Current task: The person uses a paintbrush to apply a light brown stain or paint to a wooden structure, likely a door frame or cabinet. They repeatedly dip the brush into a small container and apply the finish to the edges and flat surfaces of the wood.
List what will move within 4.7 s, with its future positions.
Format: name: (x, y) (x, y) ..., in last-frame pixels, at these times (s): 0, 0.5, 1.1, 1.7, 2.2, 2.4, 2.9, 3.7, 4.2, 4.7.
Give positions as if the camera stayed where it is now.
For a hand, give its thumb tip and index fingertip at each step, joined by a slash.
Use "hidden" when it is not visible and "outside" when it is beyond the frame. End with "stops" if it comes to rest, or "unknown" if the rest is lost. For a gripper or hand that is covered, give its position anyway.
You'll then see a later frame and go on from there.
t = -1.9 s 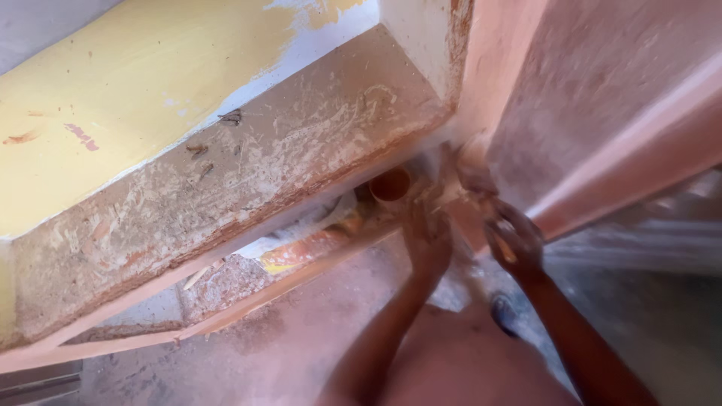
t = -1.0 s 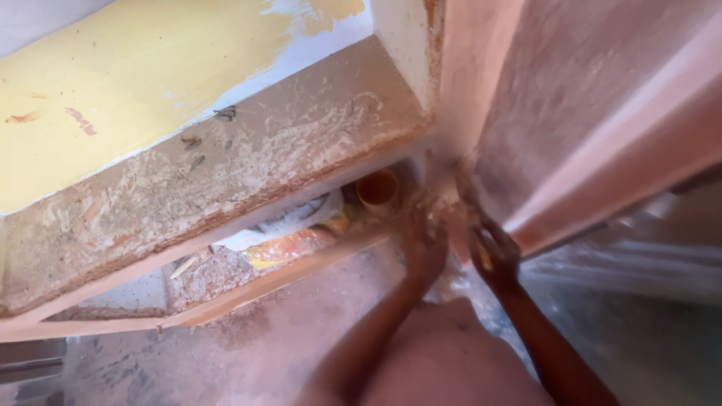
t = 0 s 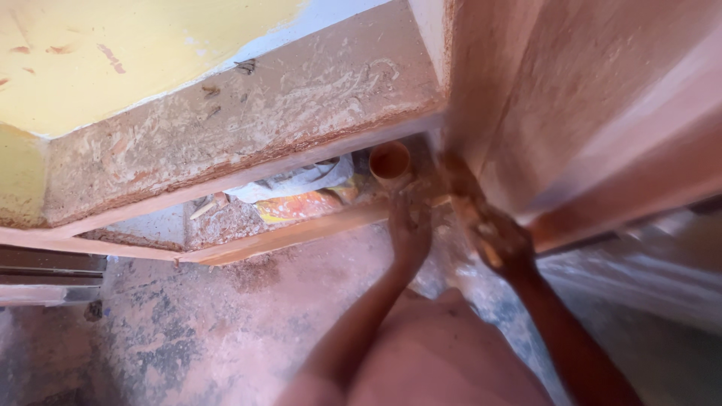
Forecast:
wooden-handled paintbrush: (470, 203) (473, 188) (514, 207) (493, 226) (434, 217) (435, 214) (431, 208) (388, 173) (382, 175) (389, 173)
small round paint container: (390, 164) (390, 164) (390, 164) (390, 164) (395, 170) (399, 167) (402, 173) stops
left hand: (425, 200)/(415, 181) (439, 205)/(429, 180) (432, 224)/(421, 206) (401, 221)/(392, 220) (379, 167)/(368, 159) (373, 155)/(365, 147) (373, 158)/(369, 151) (370, 174)/(370, 161) (365, 168)/(361, 159) (370, 174)/(365, 164)
right hand: (473, 228)/(473, 222) (473, 217)/(471, 213) (540, 220)/(539, 214) (519, 232)/(520, 226) (458, 227)/(456, 222) (457, 230)/(457, 227) (454, 223)/(454, 219) (389, 177)/(389, 171) (379, 182)/(378, 174) (390, 173)/(388, 172)

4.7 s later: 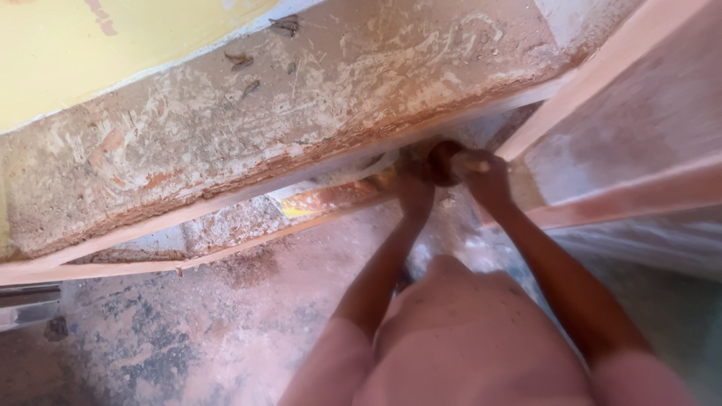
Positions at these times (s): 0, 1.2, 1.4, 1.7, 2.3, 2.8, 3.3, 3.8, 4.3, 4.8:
wooden-handled paintbrush: (460, 164) (467, 199) (470, 207) (496, 179) (500, 187) (489, 206) (516, 198) (540, 192) (540, 210) (657, 170)
small round paint container: (444, 161) (444, 159) (442, 161) (438, 164) (442, 164) (444, 165) (442, 158) (446, 131) (454, 128) (469, 157)
left hand: (425, 164)/(416, 153) (423, 159)/(417, 151) (423, 157)/(419, 154) (425, 159)/(421, 158) (418, 161)/(419, 158) (419, 161)/(417, 158) (422, 148)/(422, 148) (445, 104)/(443, 104) (449, 142)/(448, 139) (455, 165)/(451, 158)
right hand: (461, 164)/(459, 163) (477, 228)/(466, 216) (486, 239)/(478, 228) (517, 196)/(524, 186) (512, 201)/(512, 193) (510, 217)/(507, 214) (529, 211)/(527, 204) (584, 223)/(580, 218) (598, 235)/(590, 221) (709, 213)/(715, 187)

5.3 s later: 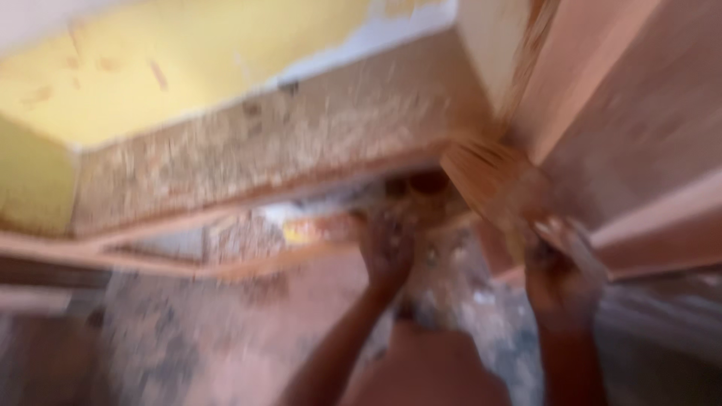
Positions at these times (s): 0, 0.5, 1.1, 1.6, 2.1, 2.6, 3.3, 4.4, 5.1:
wooden-handled paintbrush: (521, 205) (486, 218) (427, 247) (500, 221) (543, 205) (422, 247) (329, 274) (343, 261) (413, 254)
left hand: (407, 222)/(399, 214) (398, 225)/(378, 205) (352, 224)/(341, 206) (345, 236)/(337, 213) (378, 227)/(372, 204) (371, 233)/(351, 215) (266, 253)/(260, 233) (233, 263)/(221, 243) (279, 270)/(265, 247)
right hand: (571, 230)/(563, 218) (517, 250)/(521, 245) (440, 276)/(448, 276) (493, 250)/(501, 251) (537, 245)/(551, 241) (443, 265)/(455, 252) (357, 302)/(369, 280) (353, 305)/(365, 303) (416, 285)/(422, 279)

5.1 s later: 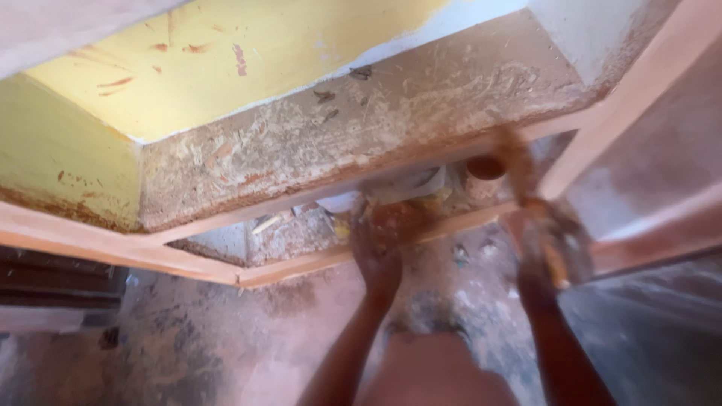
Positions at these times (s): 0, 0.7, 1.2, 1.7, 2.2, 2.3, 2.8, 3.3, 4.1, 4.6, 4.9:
wooden-handled paintbrush: (530, 201) (439, 229) (302, 266) (319, 264) (286, 273) (304, 275) (296, 293) (525, 347) (284, 322) (271, 291) (207, 293)
left hand: (388, 227)/(376, 206) (339, 248)/(324, 230) (253, 257)/(239, 237) (239, 264)/(218, 247) (220, 274)/(205, 257) (214, 276)/(196, 259) (226, 274)/(211, 259) (255, 305)/(237, 288) (200, 310)/(179, 293) (131, 296)/(115, 274) (97, 295)/(88, 276)
right hand: (535, 229)/(540, 223) (456, 258)/(459, 257) (319, 287)/(326, 276) (322, 283)/(328, 291) (293, 292)/(296, 287) (302, 293)/(306, 287) (334, 317)/(342, 305) outside (301, 352)/(304, 346) (266, 313)/(277, 312) (207, 318)/(213, 315)

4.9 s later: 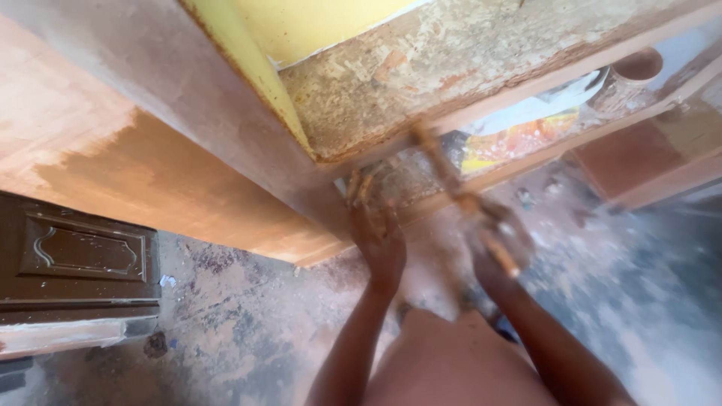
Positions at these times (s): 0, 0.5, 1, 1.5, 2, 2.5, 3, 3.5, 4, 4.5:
wooden-handled paintbrush: (463, 197) (506, 174) (398, 201) (335, 232) (385, 215) (334, 235) (373, 223) (278, 216) (232, 221) (269, 256)
left hand: (387, 199)/(372, 178) (355, 209)/(333, 190) (304, 229)/(284, 210) (261, 239)/(238, 224) (262, 240)/(238, 225) (267, 254)/(242, 240) (296, 269)/(269, 255) (240, 277)/(214, 262) (195, 287)/(176, 269) (186, 287)/(167, 268)
right hand: (472, 223)/(478, 219) (486, 210)/(497, 203) (416, 224)/(423, 215) (363, 249)/(368, 241) (394, 240)/(400, 234) (370, 245)/(373, 240) (386, 239)/(389, 239) (306, 258)/(295, 262) (260, 257)/(247, 241) (293, 285)/(276, 289)

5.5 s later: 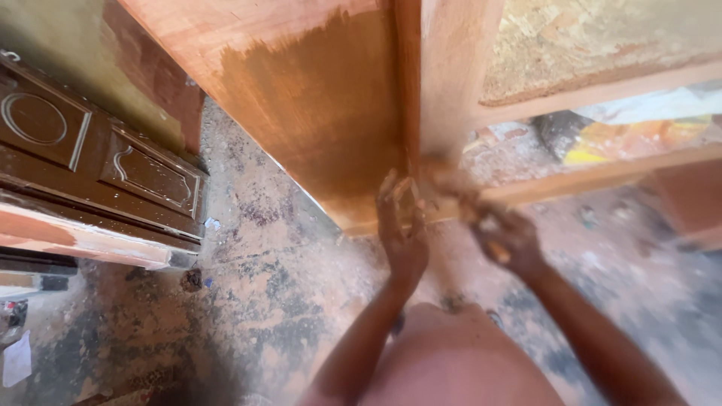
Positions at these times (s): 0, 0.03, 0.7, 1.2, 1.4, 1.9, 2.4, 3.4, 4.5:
wooden-handled paintbrush: (463, 196) (467, 190) (449, 216) (466, 195) (449, 208) (479, 198) (565, 251) outside outside
left hand: (417, 202)/(406, 180) (418, 202)/(407, 180) (414, 214)/(409, 188) (423, 224)/(414, 199) (426, 229)/(414, 208) (431, 229)/(418, 214) (487, 254)/(479, 234) outside outside
right hand: (473, 227)/(472, 226) (477, 219)/(477, 219) (452, 248)/(442, 238) (461, 229)/(456, 227) (454, 249)/(443, 237) (485, 235)/(481, 237) (585, 280)/(580, 269) outside outside

